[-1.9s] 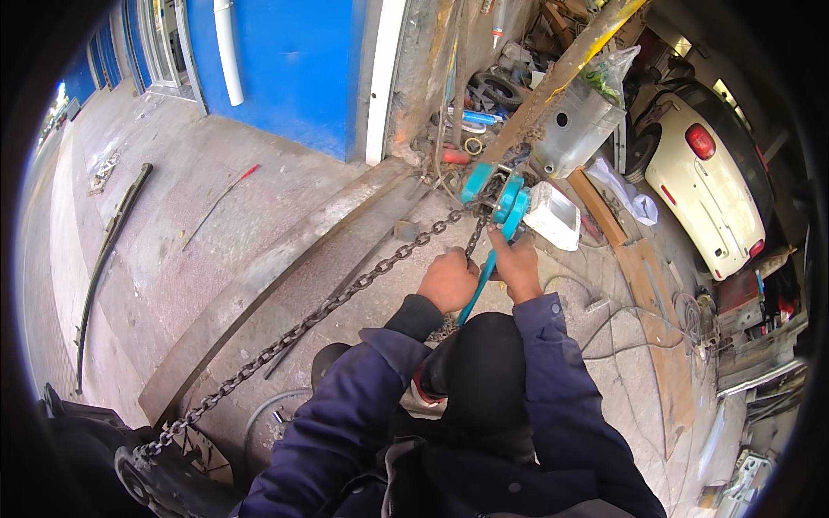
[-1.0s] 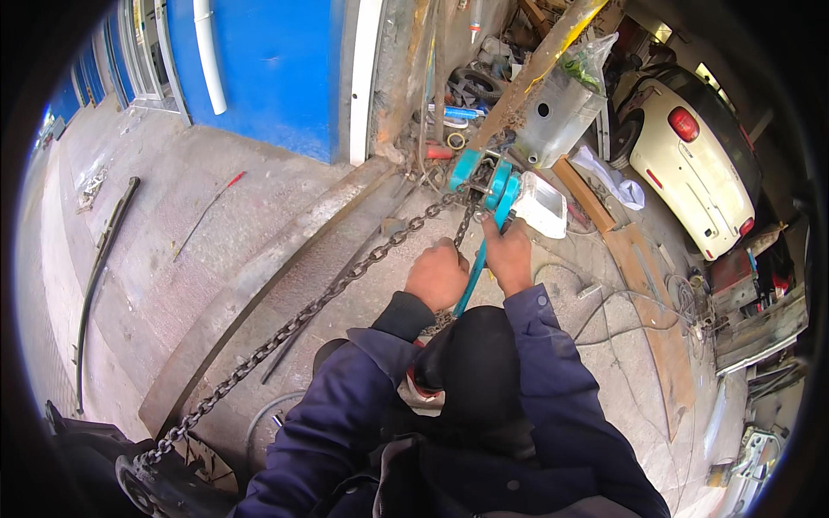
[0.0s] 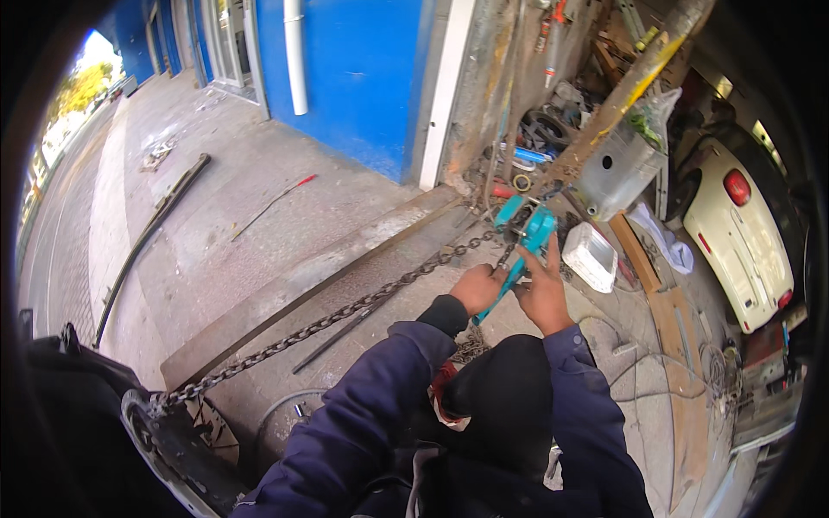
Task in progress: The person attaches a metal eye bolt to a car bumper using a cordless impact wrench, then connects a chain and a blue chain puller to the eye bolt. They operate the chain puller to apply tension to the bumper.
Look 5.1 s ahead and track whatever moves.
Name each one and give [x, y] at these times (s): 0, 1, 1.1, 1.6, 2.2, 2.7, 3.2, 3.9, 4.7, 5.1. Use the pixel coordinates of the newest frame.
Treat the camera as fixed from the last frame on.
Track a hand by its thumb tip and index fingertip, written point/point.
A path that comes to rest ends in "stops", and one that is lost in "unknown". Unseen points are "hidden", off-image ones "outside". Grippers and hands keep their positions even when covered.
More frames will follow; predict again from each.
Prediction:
teal lever chain puller: [526, 225] [521, 212] [522, 210] [511, 210] [522, 202] [512, 208] [509, 216] [503, 216] [505, 210] [507, 218]
steel chain with hook: [339, 315] [321, 325] [325, 311] stops
left hand: [501, 270]/[493, 279] [424, 320]/[413, 302] [387, 339]/[377, 322] [149, 456]/[128, 447] [169, 449]/[159, 441] [139, 473]/[162, 453] [135, 476]/[137, 467] [213, 510]/outside [214, 502]/outside [216, 505]/outside
right hand: [517, 287]/[518, 247] [565, 174]/[560, 179] [566, 173]/[559, 181] [520, 207]/[536, 194] [542, 179]/[551, 179] [519, 203]/[530, 191] [547, 160]/[542, 180] [539, 178]/[539, 178] [542, 171]/[541, 171] [479, 259]/[490, 253]

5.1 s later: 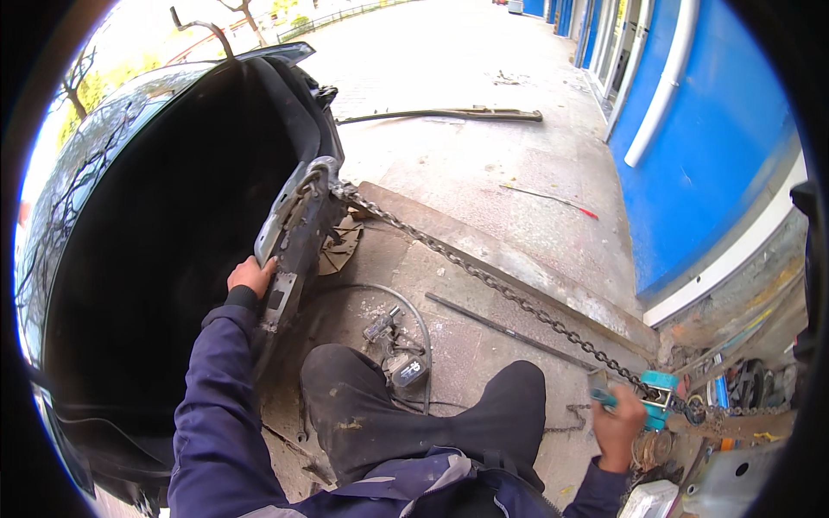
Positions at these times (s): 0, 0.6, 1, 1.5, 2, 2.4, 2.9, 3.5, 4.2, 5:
teal lever chain puller: [654, 400] [653, 404] [647, 398] [639, 408] [649, 404] [674, 380] [658, 392] [655, 386] [639, 397] [663, 386]
left hand: [274, 260]/[256, 268] [271, 260]/[254, 269] [265, 255]/[247, 263] [262, 252]/[244, 261] [259, 252]/[242, 262] [259, 250]/[243, 260] [259, 248]/[242, 258] [258, 248]/[241, 258] [257, 249]/[240, 259] [255, 254]/[241, 264]
right hand: [606, 399]/[615, 405] [733, 424]/[719, 432] [712, 439]/[700, 432] [613, 412]/[605, 408] [561, 398]/[550, 388] [649, 398]/[673, 369] [721, 425]/[731, 413] [701, 439]/[709, 434] [648, 407]/[644, 402] [572, 359]/[562, 342]

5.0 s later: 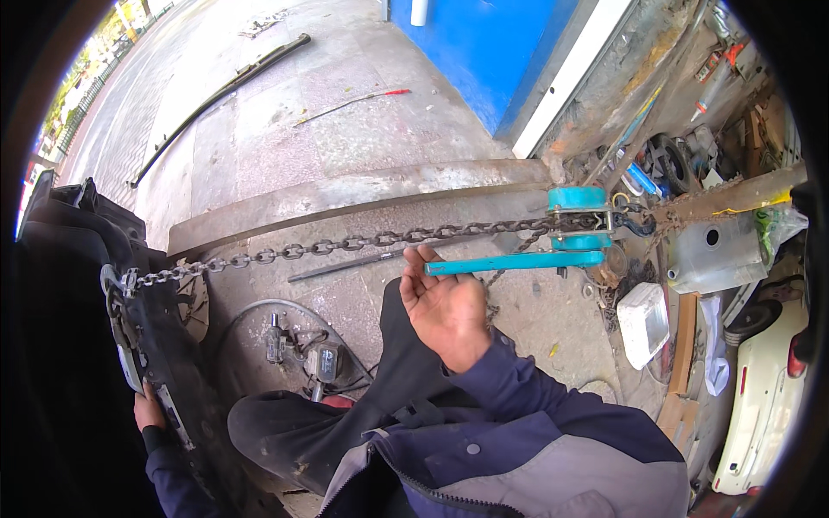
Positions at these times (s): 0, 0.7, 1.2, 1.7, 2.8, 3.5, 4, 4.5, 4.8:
teal lever chain puller: [579, 228] [580, 235] [583, 236] [578, 238] [586, 236] [616, 237] [609, 235] [586, 231] [571, 221]
right hand: [451, 261]/[426, 251] [514, 289]/[500, 276] [665, 220]/[683, 212] [691, 240]/[673, 236] [477, 284]/[453, 281] [640, 246]/[641, 215] [594, 271]/[598, 245] [696, 174]/[704, 193] [681, 228]/[674, 239]

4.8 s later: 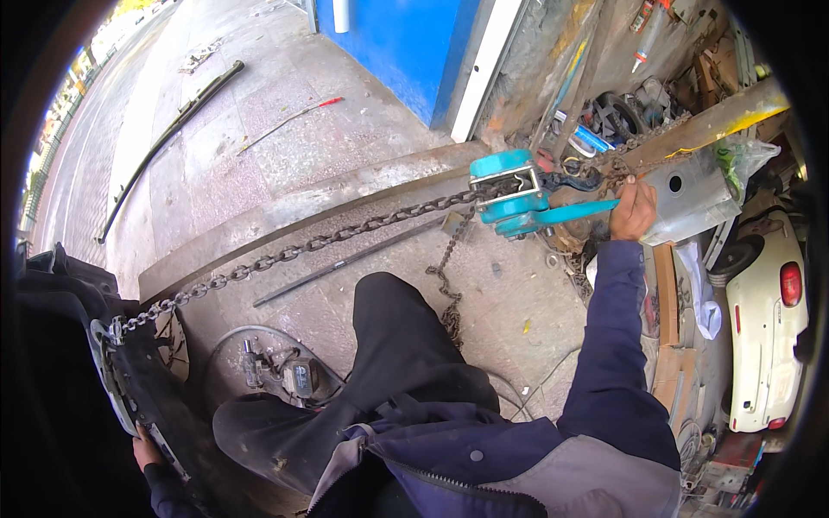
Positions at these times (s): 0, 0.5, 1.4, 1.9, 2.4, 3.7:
teal lever chain puller: [509, 194] [515, 200] [514, 209] [504, 205] [519, 202] [548, 182]
steel chain with hook: [298, 250] [298, 250] [355, 262] [219, 280] [244, 270] [301, 233]
left hand: [137, 419]/[142, 436] [131, 419]/[116, 422] [421, 219]/[406, 211] [416, 223]/[418, 214] [432, 218]/[427, 212] [447, 210]/[440, 208]
right hand: [628, 177]/[623, 191] [462, 243]/[447, 254] [358, 308]/[373, 274] [363, 241]/[391, 239] [595, 112]/[619, 80] [678, 138]/[681, 134]

